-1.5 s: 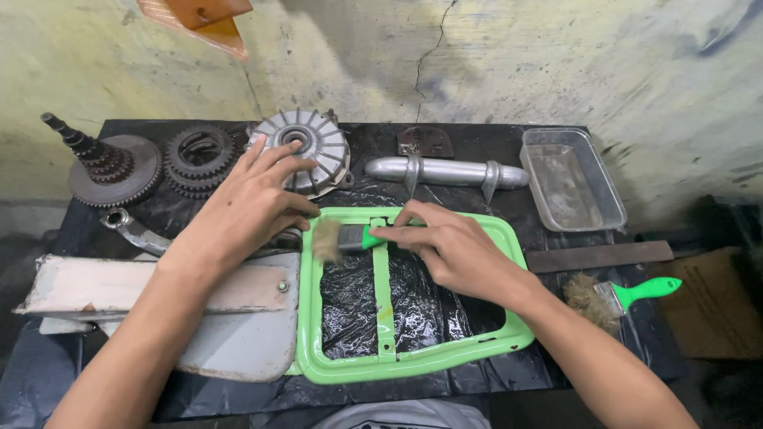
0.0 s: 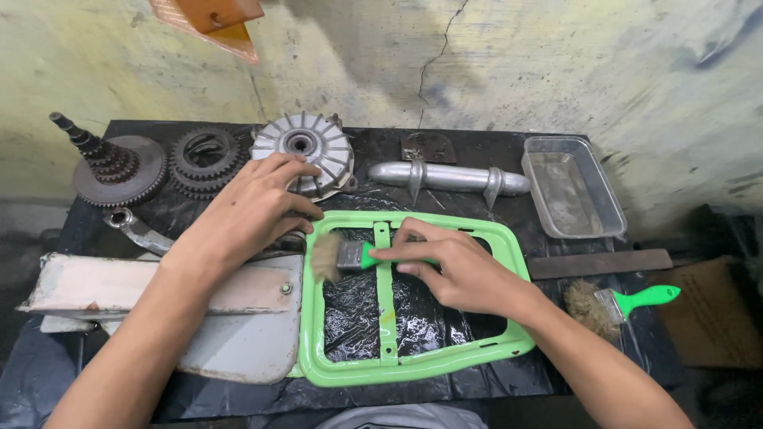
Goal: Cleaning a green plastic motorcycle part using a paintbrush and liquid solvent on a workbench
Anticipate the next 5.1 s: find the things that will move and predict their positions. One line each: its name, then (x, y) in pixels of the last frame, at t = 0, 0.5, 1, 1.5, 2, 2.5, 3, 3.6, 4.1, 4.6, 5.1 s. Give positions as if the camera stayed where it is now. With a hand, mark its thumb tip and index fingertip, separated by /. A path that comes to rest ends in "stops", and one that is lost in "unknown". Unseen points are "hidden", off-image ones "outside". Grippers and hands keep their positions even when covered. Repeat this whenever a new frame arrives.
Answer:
green-handled paintbrush: (370, 255) (376, 229) (376, 233) (372, 233) (376, 230) (384, 232) (420, 218) (365, 240) (365, 259) (368, 295) (368, 271)
right hand: (403, 264)/(372, 259) (406, 244)/(385, 227) (407, 248)/(384, 236) (402, 247)/(383, 235) (403, 249)/(388, 235) (409, 238)/(411, 218) (439, 205)/(439, 206) (367, 270)/(366, 270) (374, 281)/(370, 284) (386, 310)/(382, 316) (385, 287)/(382, 299)

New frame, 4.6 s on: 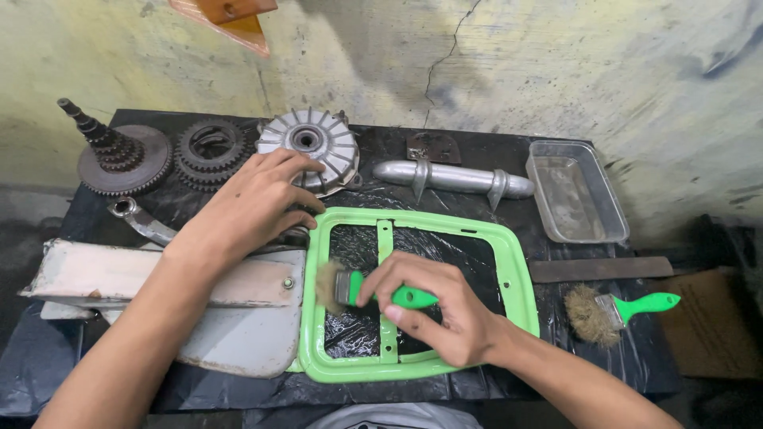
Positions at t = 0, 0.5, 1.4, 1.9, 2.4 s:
green-handled paintbrush: (372, 291) (372, 267) (373, 281) (379, 239) (384, 220)
right hand: (390, 306)/(385, 312) (390, 283)/(385, 295) (400, 269)/(380, 270) (404, 239)/(393, 238) (414, 216)/(405, 212)

